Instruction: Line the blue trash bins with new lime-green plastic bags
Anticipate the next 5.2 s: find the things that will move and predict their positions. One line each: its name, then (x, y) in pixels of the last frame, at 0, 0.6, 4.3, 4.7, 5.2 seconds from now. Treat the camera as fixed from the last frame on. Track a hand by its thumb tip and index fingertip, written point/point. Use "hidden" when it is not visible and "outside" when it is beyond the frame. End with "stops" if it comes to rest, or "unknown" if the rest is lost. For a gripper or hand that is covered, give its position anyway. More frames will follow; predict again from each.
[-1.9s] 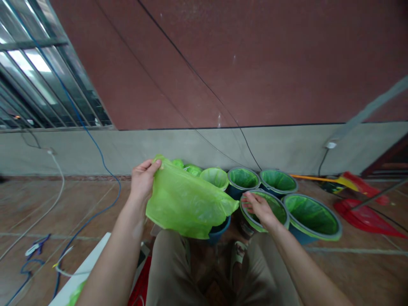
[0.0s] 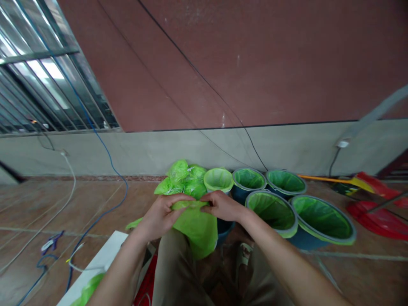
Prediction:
lime-green plastic bag: (194, 224) (198, 212) (173, 256) (175, 257) (184, 232)
left hand: (188, 207)/(195, 203) (157, 189)/(155, 187) (142, 258)/(142, 254) (134, 260)/(130, 243) (142, 219)/(143, 210)
right hand: (204, 210)/(201, 212) (236, 200)/(235, 203) unknown

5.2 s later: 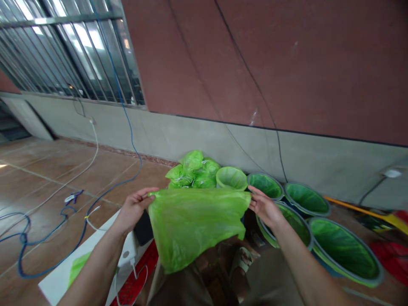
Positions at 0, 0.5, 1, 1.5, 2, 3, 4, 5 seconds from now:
lime-green plastic bag: (196, 221) (199, 202) (219, 196) (212, 199) (213, 202) (221, 208) (227, 211) (227, 213)
left hand: (160, 198)/(160, 190) (170, 185)/(171, 173) (177, 170)/(178, 165) (177, 177)/(181, 176) (174, 173)/(174, 174) (219, 191)/(219, 194) (219, 196)/(220, 199) (227, 198)/(227, 204)
right hand: (251, 195)/(246, 187) (247, 202)/(245, 192) (276, 186)/(270, 180) (262, 198)/(262, 200) (256, 190)/(255, 196) (227, 201)/(226, 202) (229, 207)/(230, 201) (225, 203)/(226, 204)

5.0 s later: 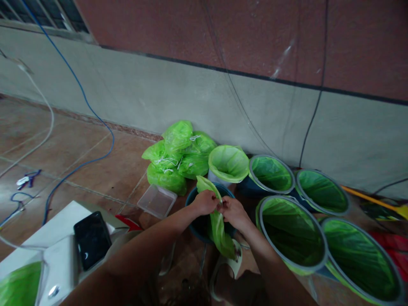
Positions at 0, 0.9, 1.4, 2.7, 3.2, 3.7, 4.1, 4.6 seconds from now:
lime-green plastic bag: (217, 223) (215, 214) (205, 217) (220, 223) (213, 224) (217, 224) (216, 228) (219, 226)
right hand: (215, 207)/(216, 208) (260, 218)/(260, 220) (228, 209)/(227, 200) (246, 191)/(243, 193) (228, 206)/(229, 192) (247, 202)/(246, 207) (220, 204)/(222, 189) (231, 195)/(229, 196)

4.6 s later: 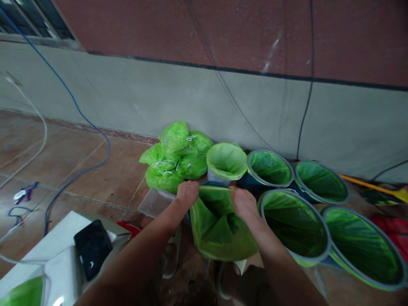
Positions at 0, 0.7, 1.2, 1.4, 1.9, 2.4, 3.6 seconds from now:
lime-green plastic bag: (221, 224) (214, 223) (217, 222) (217, 222) (216, 218) (211, 221) (213, 227)
left hand: (195, 187)/(195, 190) (195, 187)/(195, 187) (207, 192)/(210, 187) (202, 189)/(207, 187) (184, 181)/(186, 182) (197, 184)/(197, 184) (202, 186)/(204, 186)
right hand: (231, 192)/(229, 194) (223, 199)/(227, 181) (229, 191)/(225, 188) (230, 191)/(226, 188) (244, 196)/(243, 201) (224, 204)/(228, 185) (216, 200)/(219, 185)

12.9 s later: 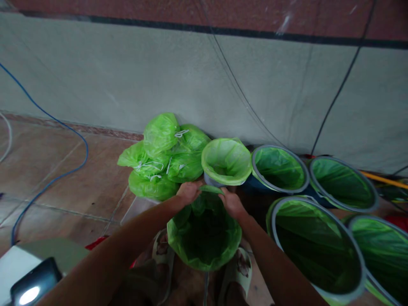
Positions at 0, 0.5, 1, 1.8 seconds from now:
left hand: (200, 193)/(200, 188) (202, 175)/(200, 177) (205, 185)/(202, 190) (199, 178)/(198, 180)
right hand: (220, 196)/(218, 194) (236, 210)/(246, 206) (225, 192)/(221, 194) (241, 216)/(251, 212)

